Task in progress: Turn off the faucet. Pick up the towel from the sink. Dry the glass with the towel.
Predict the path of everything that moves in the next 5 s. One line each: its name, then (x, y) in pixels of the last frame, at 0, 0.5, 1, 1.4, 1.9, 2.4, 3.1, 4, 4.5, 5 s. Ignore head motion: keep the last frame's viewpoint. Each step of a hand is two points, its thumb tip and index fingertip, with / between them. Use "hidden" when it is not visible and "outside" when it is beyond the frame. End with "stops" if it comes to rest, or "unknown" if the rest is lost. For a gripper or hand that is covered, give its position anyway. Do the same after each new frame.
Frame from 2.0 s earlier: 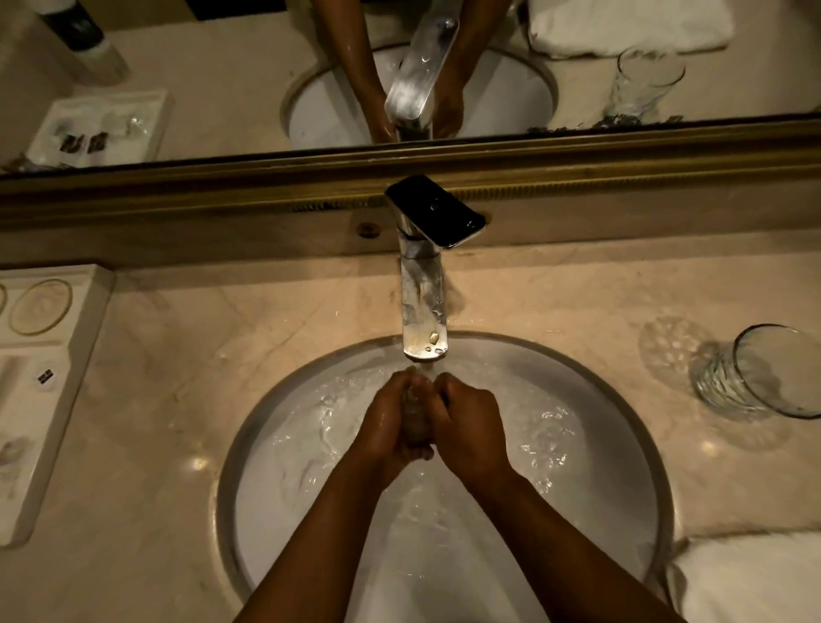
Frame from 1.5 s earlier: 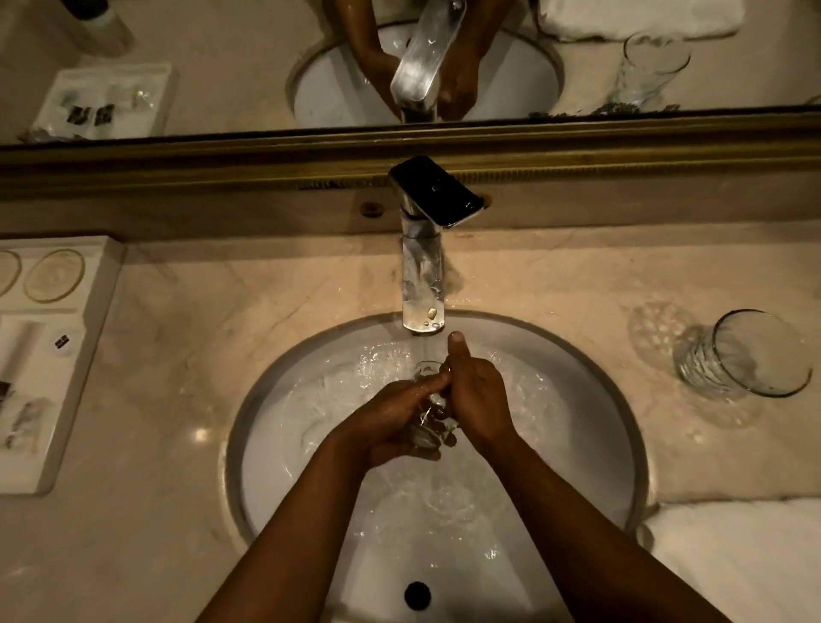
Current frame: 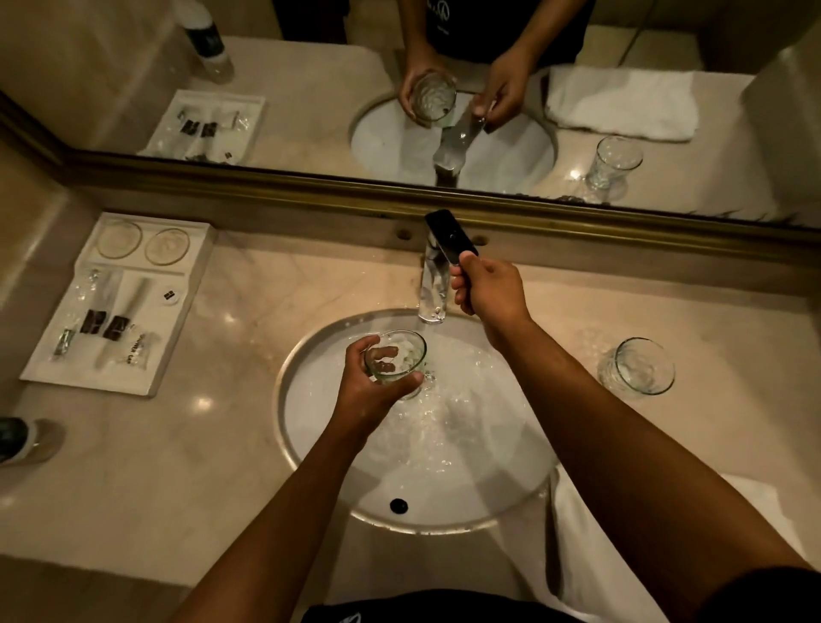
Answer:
green-tinted drinking glass: (398, 364) (408, 372) (466, 420) (503, 461) (514, 496) (615, 547) outside (763, 601) (648, 537) (696, 577)
white hand towel: (641, 552) (641, 552) (641, 552) (641, 552) (662, 524) (654, 500) (604, 583) (611, 542) (610, 459) (584, 525)
left hand: (419, 382)/(382, 341) (423, 379)/(391, 343) (467, 420)/(458, 404) (491, 446)/(491, 461) (500, 480)/(502, 493) (600, 523)/(604, 532) outside outside (666, 591)/(683, 589) (673, 622)/(684, 605)
right hand: (465, 258)/(449, 273) (447, 314)/(436, 317) (452, 459)/(483, 407) (494, 500)/(531, 444) (579, 575)/(597, 538) (727, 581)/(723, 572) outside/(744, 568) outside/(720, 530) (678, 551)/(669, 490) (749, 591)/(667, 528)

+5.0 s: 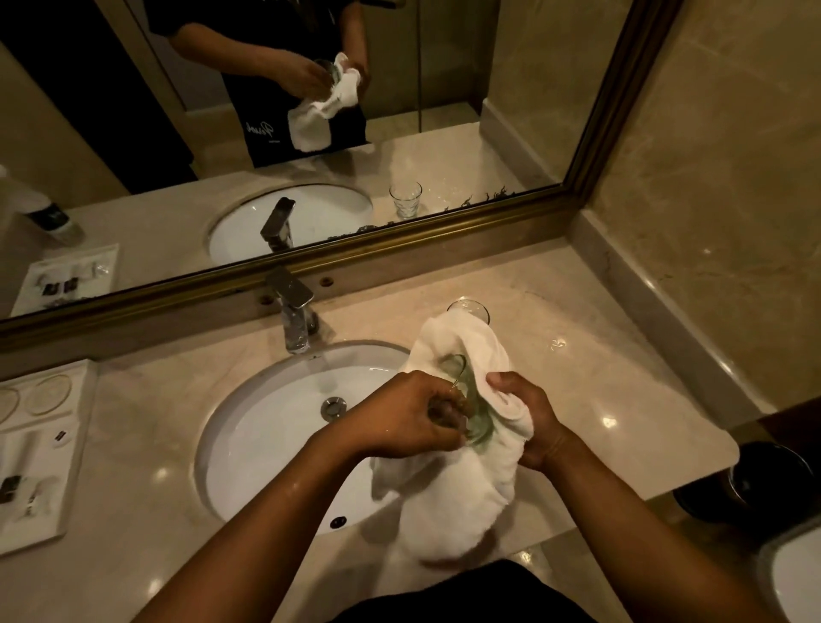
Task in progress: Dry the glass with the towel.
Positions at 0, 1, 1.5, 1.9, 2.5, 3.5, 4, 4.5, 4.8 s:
green-tinted drinking glass: (463, 405) (415, 371) (469, 377) (449, 349) (455, 365) (430, 393) (423, 435) (428, 379) (414, 375)
white hand towel: (459, 443) (466, 357) (487, 390) (482, 354) (483, 399) (486, 445) (455, 454) (453, 430) (435, 447)
left hand: (461, 439)/(465, 426) (455, 387)/(453, 390) (479, 408)/(476, 401) (475, 376)/(469, 372) (486, 388)/(437, 335) (423, 430)/(436, 348) (432, 470)/(446, 404) (420, 354)/(432, 353) (406, 345)/(411, 355)
right hand: (477, 391)/(449, 389) (456, 364)/(434, 360) (497, 344)/(460, 343) (472, 350)/(465, 346) (494, 364)/(457, 341) (461, 431)/(443, 412) (446, 505)/(438, 449) (442, 419)/(435, 399) (412, 430)/(407, 404)

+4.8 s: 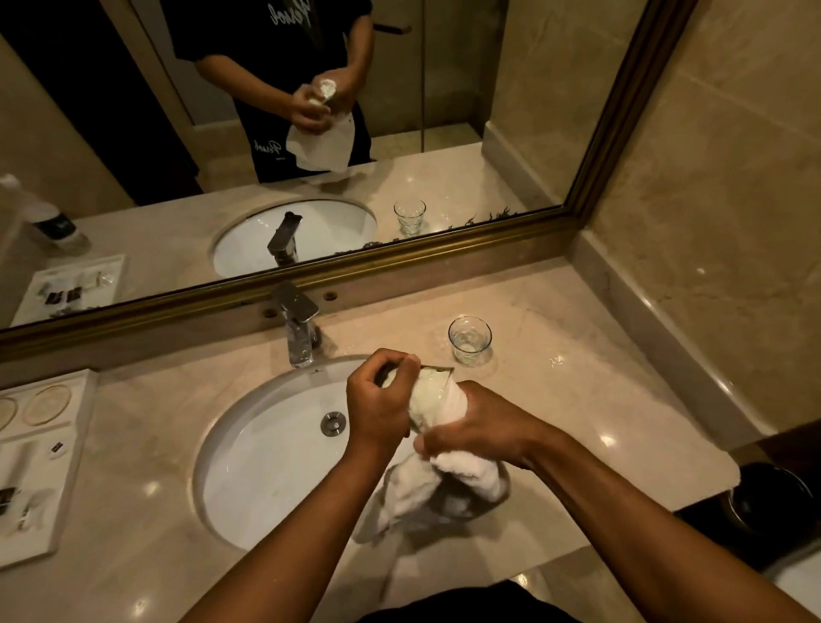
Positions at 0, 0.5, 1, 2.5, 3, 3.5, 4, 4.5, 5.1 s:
green-tinted drinking glass: (421, 392) (419, 406) (411, 391) (417, 401) (415, 400) (390, 398) (431, 385) (456, 376) (528, 342)
white hand towel: (443, 465) (447, 429) (427, 473) (444, 429) (436, 421) (452, 363) (464, 438) (506, 419) (553, 432)
left hand: (413, 362)/(418, 372) (415, 366)/(431, 393) (404, 360)/(407, 367) (415, 362)/(423, 382) (416, 371)/(417, 386) (392, 377)/(406, 390) (413, 361)/(436, 373) (474, 418)/(454, 358) (542, 373)/(521, 313)
right hand: (419, 447)/(414, 421) (440, 451)/(443, 427) (411, 443)/(406, 412) (431, 441)/(434, 417) (423, 463)/(421, 417) (429, 397)/(450, 327) (443, 411)/(453, 359) (485, 406)/(499, 346) (573, 394)/(569, 398)

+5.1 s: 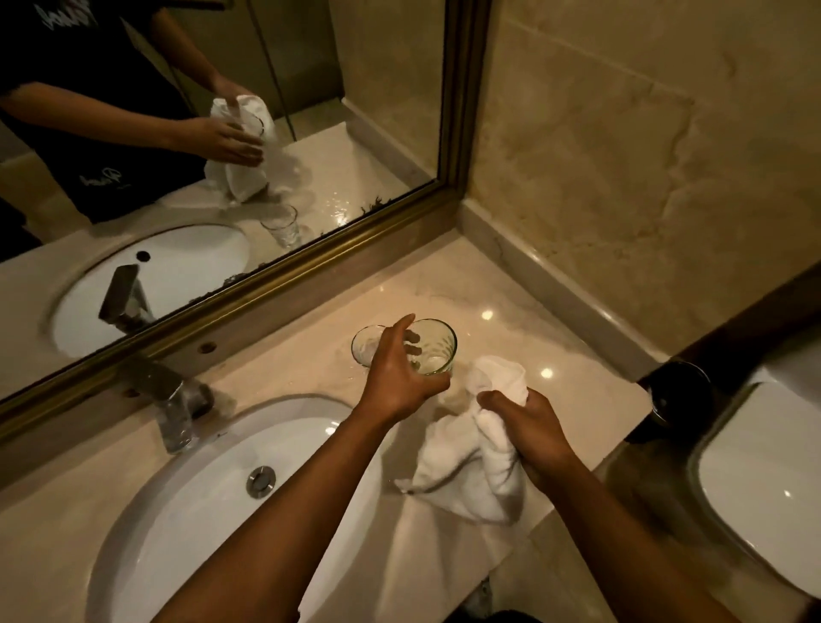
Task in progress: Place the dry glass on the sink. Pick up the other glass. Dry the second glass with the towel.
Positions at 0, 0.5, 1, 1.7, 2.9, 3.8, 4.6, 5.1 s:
green-tinted drinking glass: (427, 348) (450, 321) stops
clear blue-rimmed drinking glass: (371, 347) (371, 347) (371, 347) (378, 346) (301, 478) (280, 524) (243, 502) (299, 502)
white hand towel: (472, 443) (499, 442) (496, 435) (483, 440) (363, 540) (327, 599) (285, 596) (375, 453)
left hand: (448, 379)/(413, 318) (465, 344)/(436, 306) (470, 333)/(430, 281) (398, 369)/(365, 327) (341, 516)/(308, 413) (258, 473)/(283, 488) (231, 468)/(237, 469) (293, 455)/(312, 474)
right hand: (482, 396)/(479, 400) (522, 395)/(516, 388) (522, 389)/(512, 382) (503, 388)/(495, 380) (357, 503)/(325, 490) (285, 614)/(266, 578) (257, 559)/(237, 522) (323, 534)/(305, 521)

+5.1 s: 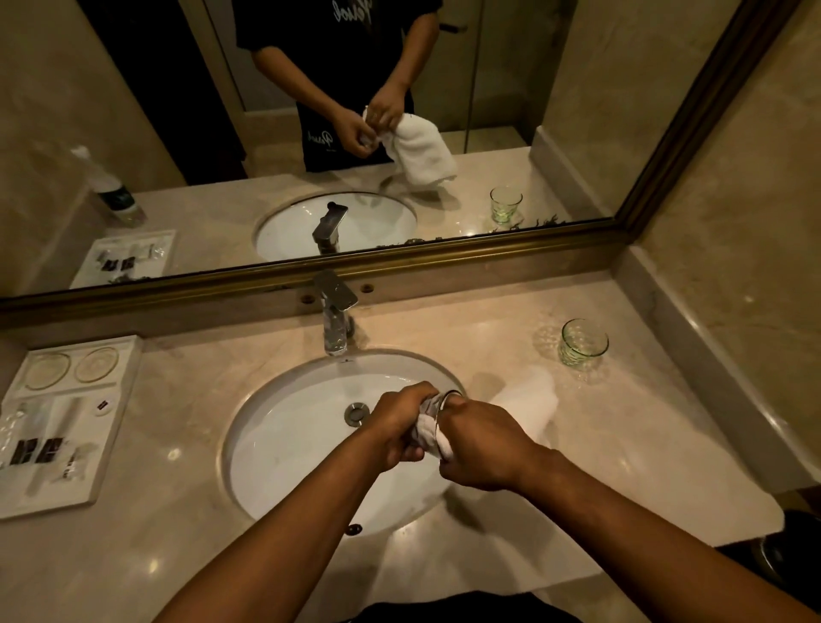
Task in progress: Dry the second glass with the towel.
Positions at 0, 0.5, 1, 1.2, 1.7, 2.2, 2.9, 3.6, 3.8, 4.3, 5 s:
clear blue-rimmed drinking glass: (430, 423) (451, 381) (438, 427) (448, 410) (440, 400) (426, 414) (459, 418) (460, 404) (482, 401) (477, 398) (485, 356)
white hand towel: (511, 411) (440, 474) (524, 421) (471, 457) (455, 436) (482, 388) (493, 463) (482, 426) (486, 447) (496, 391) (513, 364)
left hand: (438, 384)/(445, 408) (449, 353)/(449, 354) (442, 398)/(442, 414) (448, 373)/(455, 389) (438, 359)/(437, 376) (437, 395)/(448, 420) (458, 365)/(454, 388) (446, 335)/(437, 375) (489, 361)/(455, 392) (480, 397)/(492, 393) (483, 368)/(489, 369)
right hand: (447, 453)/(435, 436) (446, 419)/(430, 382) (451, 466)/(439, 437) (450, 442)/(448, 412) (434, 448)/(431, 411) (452, 422)/(437, 402) (490, 444)/(477, 412) (482, 347)/(450, 338) (498, 351)/(456, 339) (471, 362)/(465, 346) (509, 351)/(494, 350)

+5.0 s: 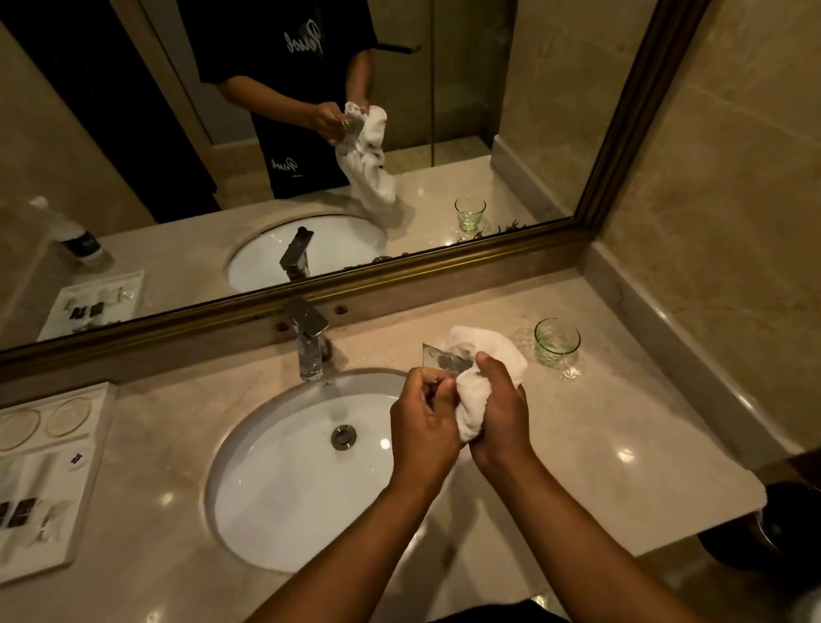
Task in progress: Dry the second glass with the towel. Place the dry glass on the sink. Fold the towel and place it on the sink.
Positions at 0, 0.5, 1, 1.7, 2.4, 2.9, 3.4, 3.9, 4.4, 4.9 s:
clear blue-rimmed drinking glass: (445, 369) (492, 388) (505, 366) (503, 353) stops
white hand towel: (480, 372) (501, 448) (544, 434) (575, 438) (592, 446) (590, 419) (564, 459) (554, 468) stops
left hand: (449, 380)/(454, 380) (522, 415)/(477, 342) (516, 397)/(483, 330) (508, 381)/(484, 338) (500, 383)/(463, 352) (520, 399)/(559, 414) (505, 461)/(494, 444) (503, 498)/(456, 465) (508, 475)/(497, 458) (505, 379)/(468, 330)
right hand: (473, 359)/(460, 360) (518, 387)/(484, 378) (574, 399)/(553, 395) (623, 420)/(598, 410) (662, 441)/(646, 431) (690, 406)/(644, 388) (635, 436)/(624, 413) (626, 446)/(627, 417) (601, 437)/(605, 419) (538, 361)/(575, 319)

